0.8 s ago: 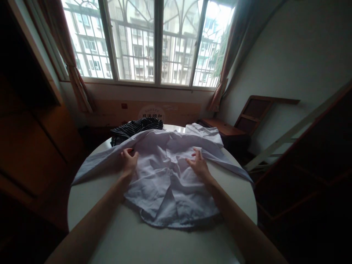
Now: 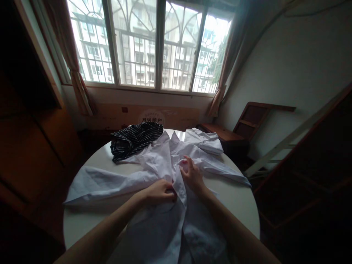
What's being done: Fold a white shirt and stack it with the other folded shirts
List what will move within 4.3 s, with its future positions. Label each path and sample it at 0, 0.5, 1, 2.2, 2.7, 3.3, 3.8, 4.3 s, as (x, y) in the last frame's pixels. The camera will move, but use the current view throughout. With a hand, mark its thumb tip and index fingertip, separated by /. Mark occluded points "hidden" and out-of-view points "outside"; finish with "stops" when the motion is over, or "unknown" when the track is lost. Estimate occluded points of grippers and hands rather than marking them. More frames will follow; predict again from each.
white long-sleeved shirt: (173, 192) (170, 197) (175, 206) (179, 203) (178, 201) (179, 202) (178, 205) (173, 205)
left hand: (175, 192)/(175, 199) (147, 163)/(141, 157) (174, 190)/(180, 184) (166, 187)/(169, 166) (157, 162)/(162, 162) (155, 157)/(154, 160) (159, 178)/(160, 175) (160, 167)/(161, 168)
right hand: (181, 167)/(182, 158) (179, 174)/(180, 180) (171, 172)/(175, 166) (185, 169)/(180, 179) (192, 163)/(181, 168) (187, 167)/(189, 162) (191, 166)/(193, 167) (179, 165)/(180, 166)

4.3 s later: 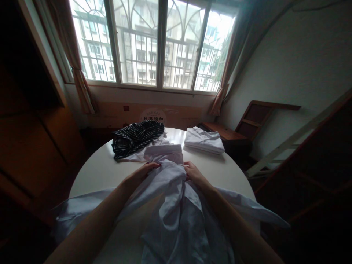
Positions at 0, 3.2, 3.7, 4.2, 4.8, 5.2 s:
white long-sleeved shirt: (173, 204) (182, 182) (182, 183) (182, 183) (182, 184) (183, 192)
left hand: (160, 166)/(161, 167) (151, 162)/(148, 160) (151, 162)/(149, 160) (151, 162)/(149, 161) (151, 164)/(150, 161) (147, 165)/(149, 159)
right hand: (179, 164)/(180, 165) (241, 158)/(249, 155) (214, 149)/(232, 145) (215, 150)/(233, 145) (223, 149)/(234, 142) (183, 172)/(184, 171)

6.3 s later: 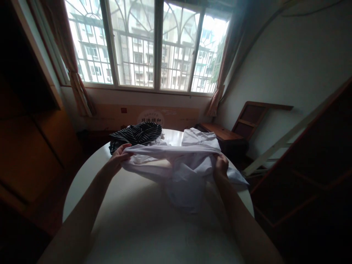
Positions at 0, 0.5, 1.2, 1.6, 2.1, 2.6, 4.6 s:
white long-sleeved shirt: (183, 170) (174, 180) (171, 190) (169, 187) (169, 200) (162, 217) (166, 207)
right hand: (215, 154)/(214, 154) (197, 156)/(196, 154) (188, 185)/(187, 188) (222, 172)/(217, 170) (204, 191)/(201, 191) (225, 178)/(226, 183) (190, 145)/(189, 144)

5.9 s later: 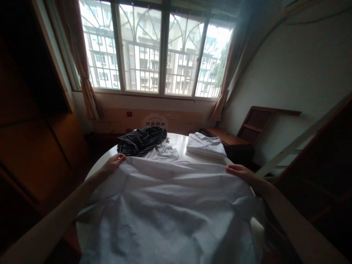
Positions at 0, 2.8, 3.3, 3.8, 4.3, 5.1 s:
white long-sleeved shirt: (173, 211) (173, 218) (172, 217) (172, 219) (172, 209) (171, 208)
right hand: (226, 169)/(227, 173) (194, 172)/(199, 176) (196, 169)/(201, 176) (185, 176)/(187, 175) (188, 152)/(186, 155) (194, 168)/(200, 170)

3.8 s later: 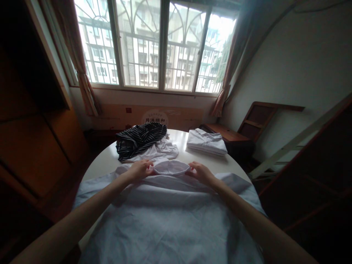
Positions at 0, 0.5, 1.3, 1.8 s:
white long-sleeved shirt: (172, 216) (172, 206) (171, 205) (172, 202)
left hand: (155, 172)/(154, 169) (155, 149)/(155, 152) (147, 157)/(143, 162) (141, 153)/(139, 153)
right hand: (186, 173)/(187, 172) (189, 149)/(186, 152) (194, 165)/(201, 167) (204, 155)/(207, 157)

